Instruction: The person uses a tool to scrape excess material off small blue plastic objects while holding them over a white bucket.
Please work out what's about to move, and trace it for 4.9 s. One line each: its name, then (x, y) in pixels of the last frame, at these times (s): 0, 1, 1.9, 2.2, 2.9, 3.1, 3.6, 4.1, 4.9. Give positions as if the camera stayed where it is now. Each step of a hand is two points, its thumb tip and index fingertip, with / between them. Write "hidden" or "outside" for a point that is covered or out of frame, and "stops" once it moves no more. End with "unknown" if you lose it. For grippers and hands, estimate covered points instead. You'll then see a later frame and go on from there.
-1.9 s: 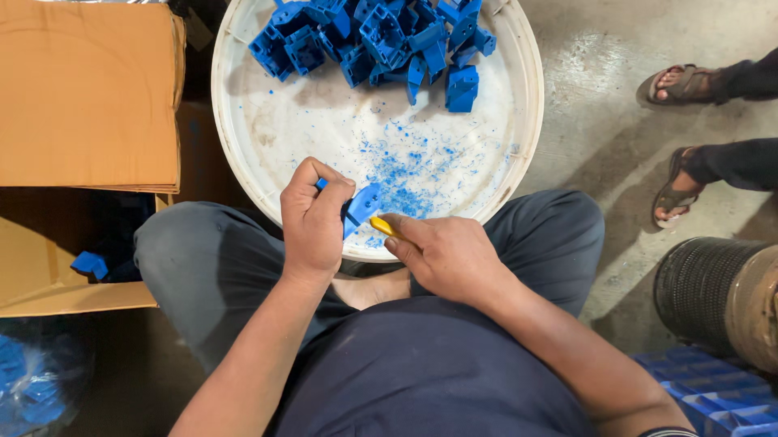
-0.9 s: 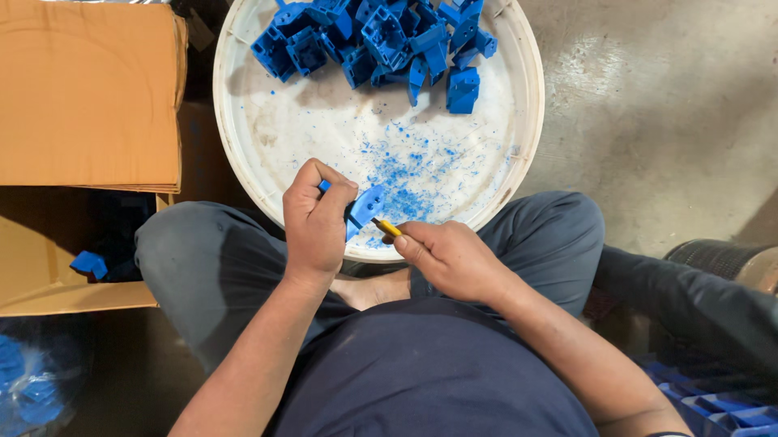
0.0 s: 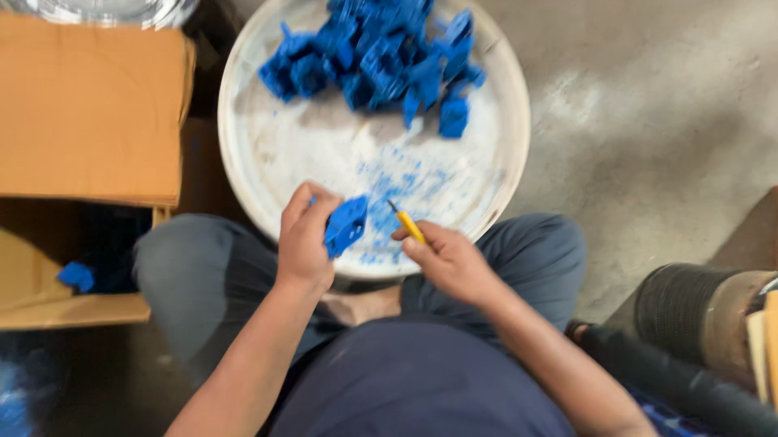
blue plastic housing: (345, 226) (348, 189) (369, 216) (376, 223) (376, 225) (376, 223) (376, 216) stops
yellow-handled knife: (410, 226) (408, 207) (404, 239) (397, 237) (394, 239) (394, 238) (394, 229) (396, 222) (410, 229)
left hand: (332, 203)/(331, 211) (369, 208)/(357, 181) (389, 256)/(388, 208) (387, 258)/(394, 214) (381, 260)/(391, 221) (384, 257)/(392, 217) (400, 247)/(392, 209) (411, 238)/(390, 204) (403, 250)/(390, 201)
right hand: (405, 246)/(396, 242) (404, 223)/(389, 216) (411, 245)/(407, 232) (407, 247)/(409, 231) (401, 250)/(406, 233) (400, 247)/(405, 230) (409, 242)/(405, 220) (413, 238)/(406, 216) (416, 238)/(414, 226)

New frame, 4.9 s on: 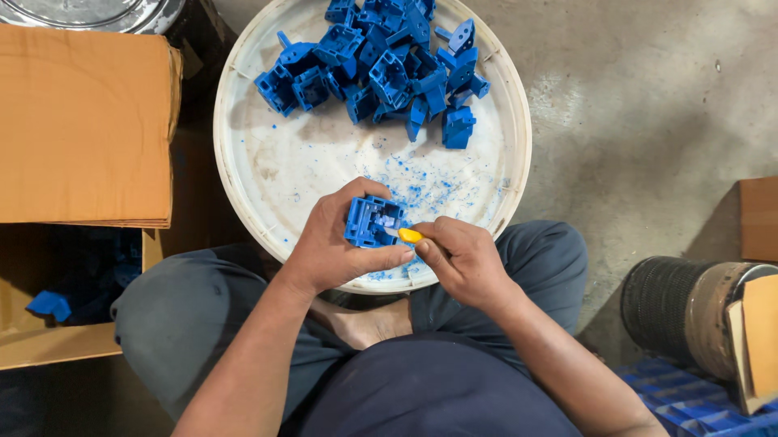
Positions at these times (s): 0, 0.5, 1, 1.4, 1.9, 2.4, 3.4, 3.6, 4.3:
left hand: (408, 258)/(391, 209) (410, 262)/(395, 214) (406, 261)/(395, 213) (405, 261)/(393, 213) (403, 257)/(391, 212) (399, 244)/(387, 204) (395, 250)/(391, 210) (394, 247)/(391, 209) (413, 241)/(387, 210)

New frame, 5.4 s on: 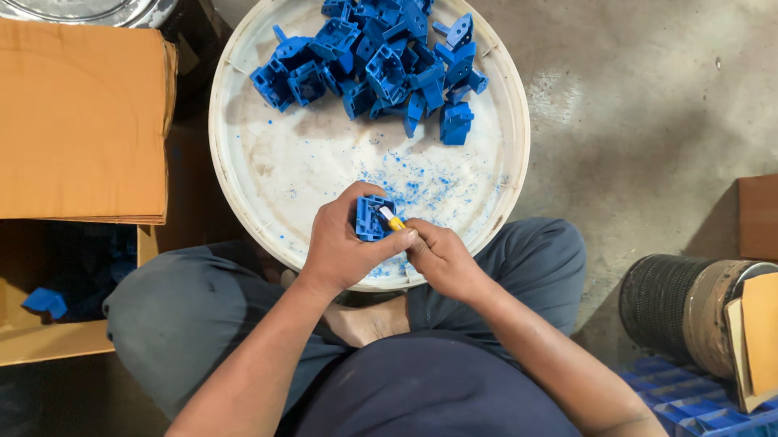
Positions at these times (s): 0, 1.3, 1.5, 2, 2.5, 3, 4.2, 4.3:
yellow-handled knife: (396, 223) (404, 226) (400, 225) (397, 226) (395, 240) stops
left hand: (412, 237)/(388, 206) (409, 244)/(386, 205) (408, 245)/(387, 207) (406, 243)/(387, 207) (393, 255)/(390, 215) (391, 254)/(387, 217) (389, 266)/(389, 223) (391, 266)/(389, 223)
right hand: (406, 236)/(401, 243) (412, 234)/(404, 217) (412, 239)/(401, 213) (411, 240)/(400, 215) (402, 245)/(400, 244) (400, 253)/(395, 234) stops

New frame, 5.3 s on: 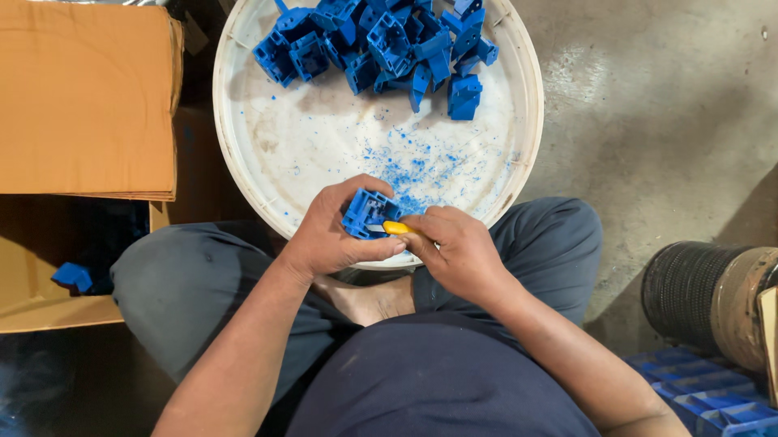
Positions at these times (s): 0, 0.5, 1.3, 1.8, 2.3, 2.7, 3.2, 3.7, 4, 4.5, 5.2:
left hand: (398, 250)/(392, 204) (399, 252)/(394, 202) (396, 259)/(397, 213) (394, 256)/(396, 211) (398, 259)/(396, 210) (395, 265)/(394, 215) (398, 266)/(398, 219) (401, 265)/(398, 217) (396, 265)/(397, 218) stops

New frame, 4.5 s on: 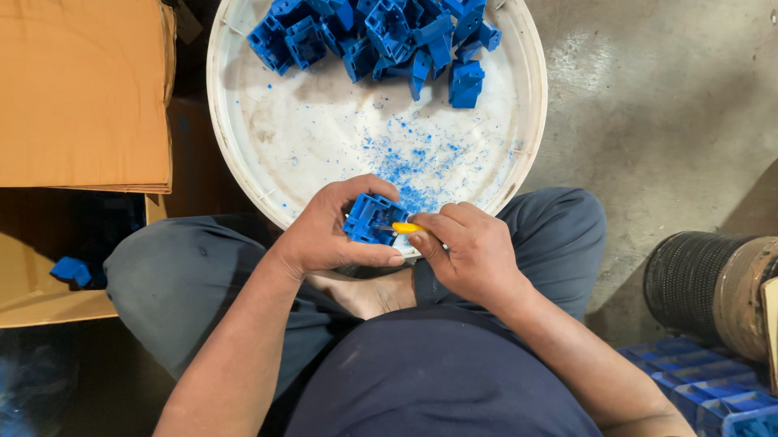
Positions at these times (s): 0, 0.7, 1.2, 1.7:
blue plastic housing: (374, 221) (372, 218) (379, 222) (397, 237)
yellow-handled knife: (406, 228) (396, 234) (449, 211) (419, 202)
left hand: (395, 262)/(396, 209) (392, 263)/(393, 213) (400, 267)/(398, 207) (409, 265)/(411, 211)
right hand: (411, 235)/(415, 222) (405, 245)/(408, 224) (415, 233)/(421, 207) (397, 245)/(403, 211)

